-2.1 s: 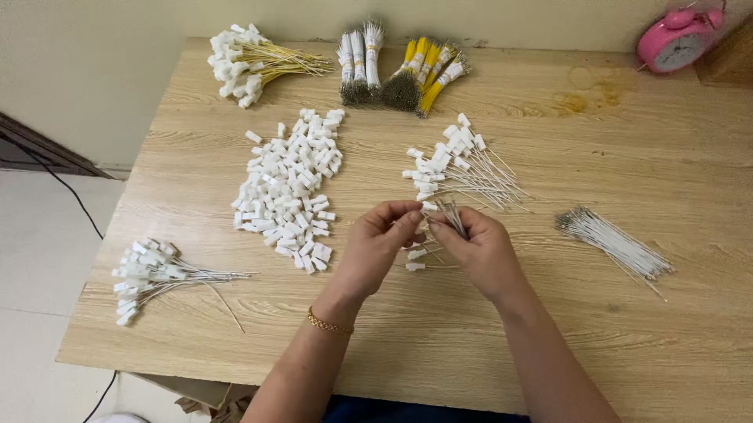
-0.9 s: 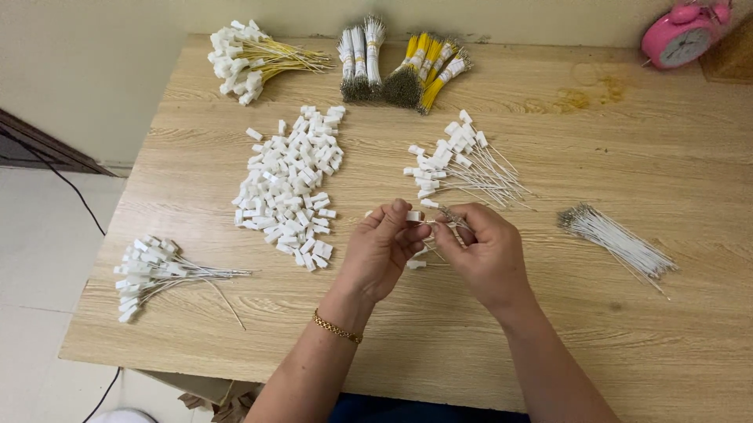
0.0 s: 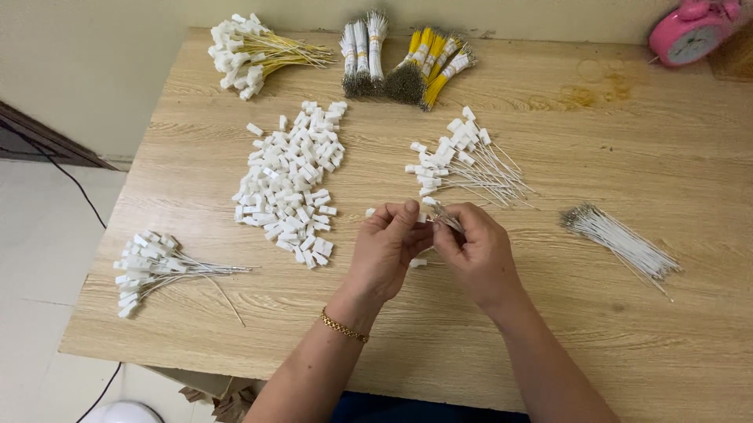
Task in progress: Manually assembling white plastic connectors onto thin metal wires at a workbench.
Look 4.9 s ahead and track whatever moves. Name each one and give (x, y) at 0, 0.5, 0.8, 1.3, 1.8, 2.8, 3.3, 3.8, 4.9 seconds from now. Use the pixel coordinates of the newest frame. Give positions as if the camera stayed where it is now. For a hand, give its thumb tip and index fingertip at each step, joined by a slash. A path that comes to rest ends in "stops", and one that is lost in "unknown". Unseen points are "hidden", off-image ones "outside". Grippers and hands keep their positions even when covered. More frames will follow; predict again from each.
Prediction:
small bunch of thin white wires: (449, 220) (438, 212) (458, 206) (471, 206) (460, 213) (464, 212) (462, 217) (461, 217) (490, 196)
white plastic connector: hidden hidden hidden (397, 205) (434, 208) (424, 212) (428, 212) (428, 211) (421, 209)
left hand: (407, 205)/(413, 214) (371, 201)/(361, 190) (332, 213)/(327, 208) (397, 211)/(401, 201) (434, 212)/(436, 207) (412, 210)/(418, 200) (412, 210)/(419, 204) (414, 211)/(418, 205) (328, 202)/(328, 201)
right hand: (436, 228)/(441, 223) (435, 221)/(433, 214) (451, 211)/(454, 218) (461, 204)/(454, 199) (449, 218)/(445, 219) (445, 227)/(447, 218) (446, 228)/(449, 218) (441, 223)/(447, 222) (480, 200)/(474, 202)

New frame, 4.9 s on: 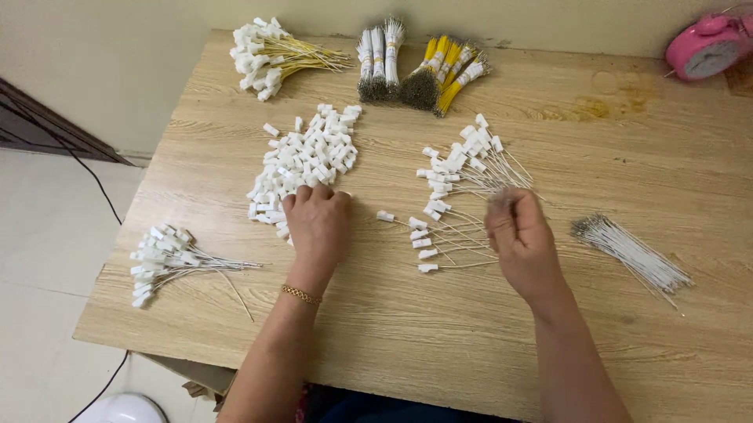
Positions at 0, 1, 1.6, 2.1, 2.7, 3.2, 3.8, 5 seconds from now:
small bunch of thin white wires: (504, 202) (483, 219) (473, 223) (468, 228) (475, 222) (482, 210) (500, 215) (475, 222)
white plastic connector: hidden (410, 205) (436, 215) (434, 216) (440, 213) (425, 221) (437, 222) hidden
left hand: (342, 203)/(342, 202) (417, 215)/(421, 195) (419, 208)/(424, 202) (423, 212)/(421, 207) (430, 210)/(430, 206) (441, 223)/(429, 213) (356, 207)/(352, 206) (435, 223)/(443, 218)
right hand: (493, 205)/(487, 207) (454, 229)/(452, 222) (453, 228)/(458, 216) (448, 228)/(449, 217) (455, 222)/(457, 219) (482, 204)/(468, 209) (476, 220)/(470, 220) (454, 230)/(452, 226)

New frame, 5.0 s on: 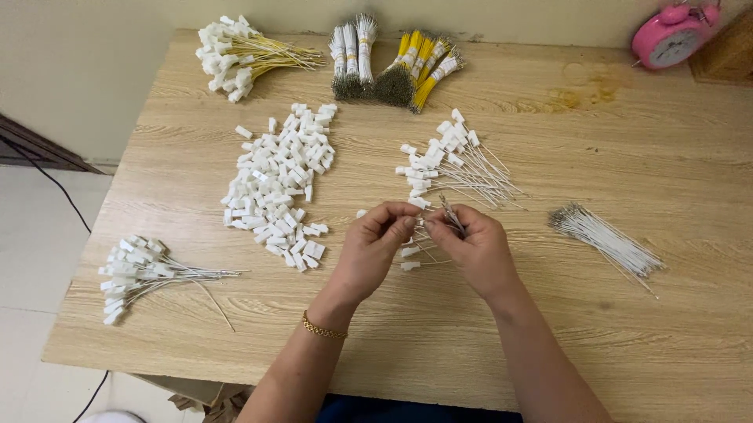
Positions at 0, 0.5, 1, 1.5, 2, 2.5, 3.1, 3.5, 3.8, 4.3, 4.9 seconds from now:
small bunch of thin white wires: (453, 219) (451, 222) (450, 219) (449, 209) (473, 207) (463, 213) (455, 219) (452, 220) (445, 217) (435, 218) (458, 198)
left hand: (413, 222)/(421, 216) (404, 217)/(409, 212) (408, 216)/(413, 211) (392, 216)/(384, 203) (344, 215)/(334, 210) (413, 217)/(414, 211) (398, 210)/(404, 195) (406, 216)/(411, 199) (400, 215)/(403, 199) (408, 221)/(412, 208) (319, 223)/(314, 222)
right hand: (432, 227)/(430, 224) (429, 230)/(430, 225) (434, 227)/(433, 225) (445, 213)/(438, 215) (455, 214)/(456, 217) (441, 226)/(440, 221) (434, 229)/(439, 225) (432, 229)/(441, 224) (430, 228)/(435, 229) (426, 223)/(429, 221) (450, 204)/(452, 208)

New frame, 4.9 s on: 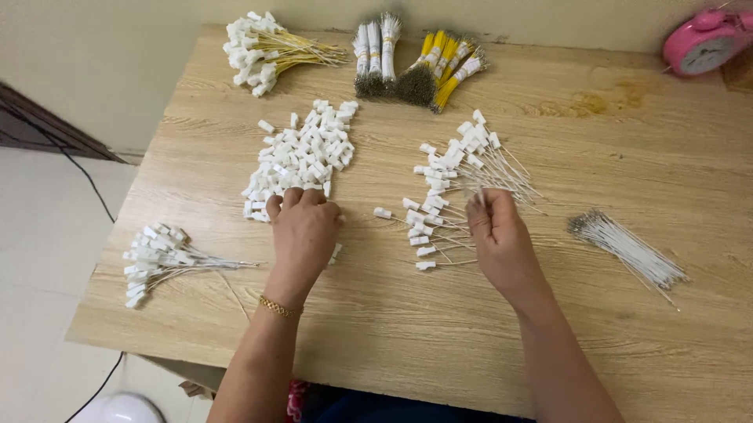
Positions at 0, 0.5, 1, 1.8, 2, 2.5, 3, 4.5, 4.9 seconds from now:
small bunch of thin white wires: (479, 199) (478, 215) (477, 223) (455, 228) (463, 221) (459, 219) (457, 204) (468, 215) (463, 217)
left hand: (337, 217)/(333, 217) (431, 219)/(438, 213) (420, 212)/(432, 211) (423, 215)/(428, 213) (421, 212)/(428, 210) (424, 217)/(427, 215) (324, 202)/(319, 203) (409, 199)/(420, 191) (419, 207)/(424, 200)
right hand: (470, 204)/(472, 209) (455, 226)/(454, 224) (457, 229)/(453, 228) (442, 232)/(445, 232) (449, 226)/(447, 229) (444, 222)/(445, 227) (452, 209)/(448, 204) (451, 218)/(449, 210) (447, 217)/(448, 214)

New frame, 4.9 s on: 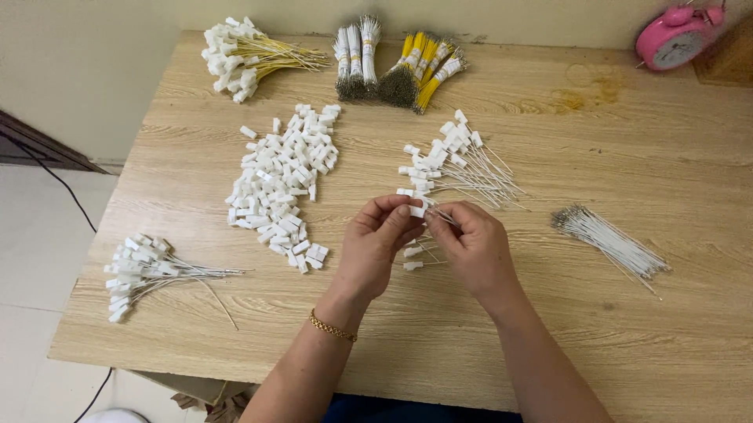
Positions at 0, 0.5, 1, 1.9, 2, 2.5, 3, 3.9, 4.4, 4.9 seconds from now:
small bunch of thin white wires: (445, 217) (442, 211) (444, 197) (455, 206) (455, 208) (446, 216) (445, 218) (444, 211) (464, 189) (463, 202)
left hand: (402, 209)/(406, 202) (401, 202)/(405, 196) (331, 196)/(318, 189) (406, 206)/(412, 191) (406, 203)/(413, 187) (394, 195)/(401, 196) (401, 198)/(406, 198) (417, 201)/(412, 195) (325, 168)/(325, 149) (321, 166)/(322, 144)
right hand: (429, 218)/(430, 216) (428, 212)/(433, 219) (438, 200)/(434, 200) (438, 211)/(438, 204) (439, 214)/(439, 208) (431, 221)/(435, 217) (431, 223)/(439, 218) (429, 217)/(432, 215) (458, 191)/(460, 186) (448, 208)/(443, 201)

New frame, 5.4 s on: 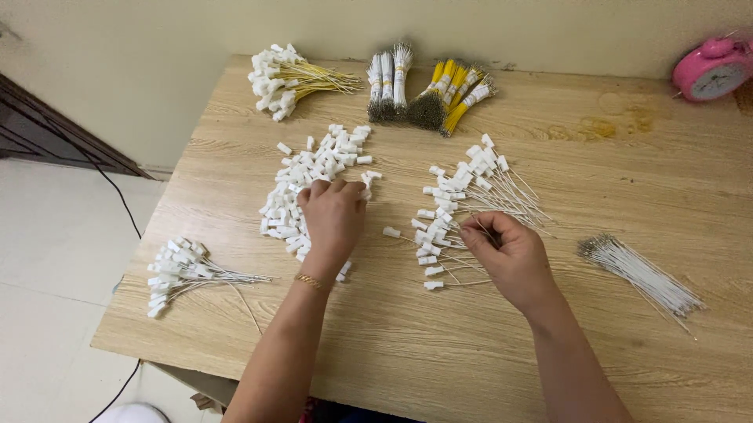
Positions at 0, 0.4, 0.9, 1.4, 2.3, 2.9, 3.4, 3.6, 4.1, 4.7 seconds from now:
small bunch of thin white wires: (482, 228) (473, 229) (468, 225) (470, 227) (460, 216) (475, 215) (471, 226) (468, 225) stops
white plastic connector: hidden (409, 200) (430, 209) (441, 213) hidden hidden hidden hidden hidden hidden
left hand: (359, 197)/(359, 189) (412, 210)/(414, 188) (417, 208)/(423, 201) (425, 213)/(433, 202) (410, 184)/(400, 168) (399, 177)/(397, 172) (425, 216)/(431, 211) (428, 219)/(436, 216) stops
right hand: (464, 235)/(461, 230) (456, 232)/(456, 228) (452, 228)/(455, 221) (454, 227)/(460, 223) (457, 224)/(452, 222) (470, 218)/(466, 218) (462, 230)/(462, 223) stops

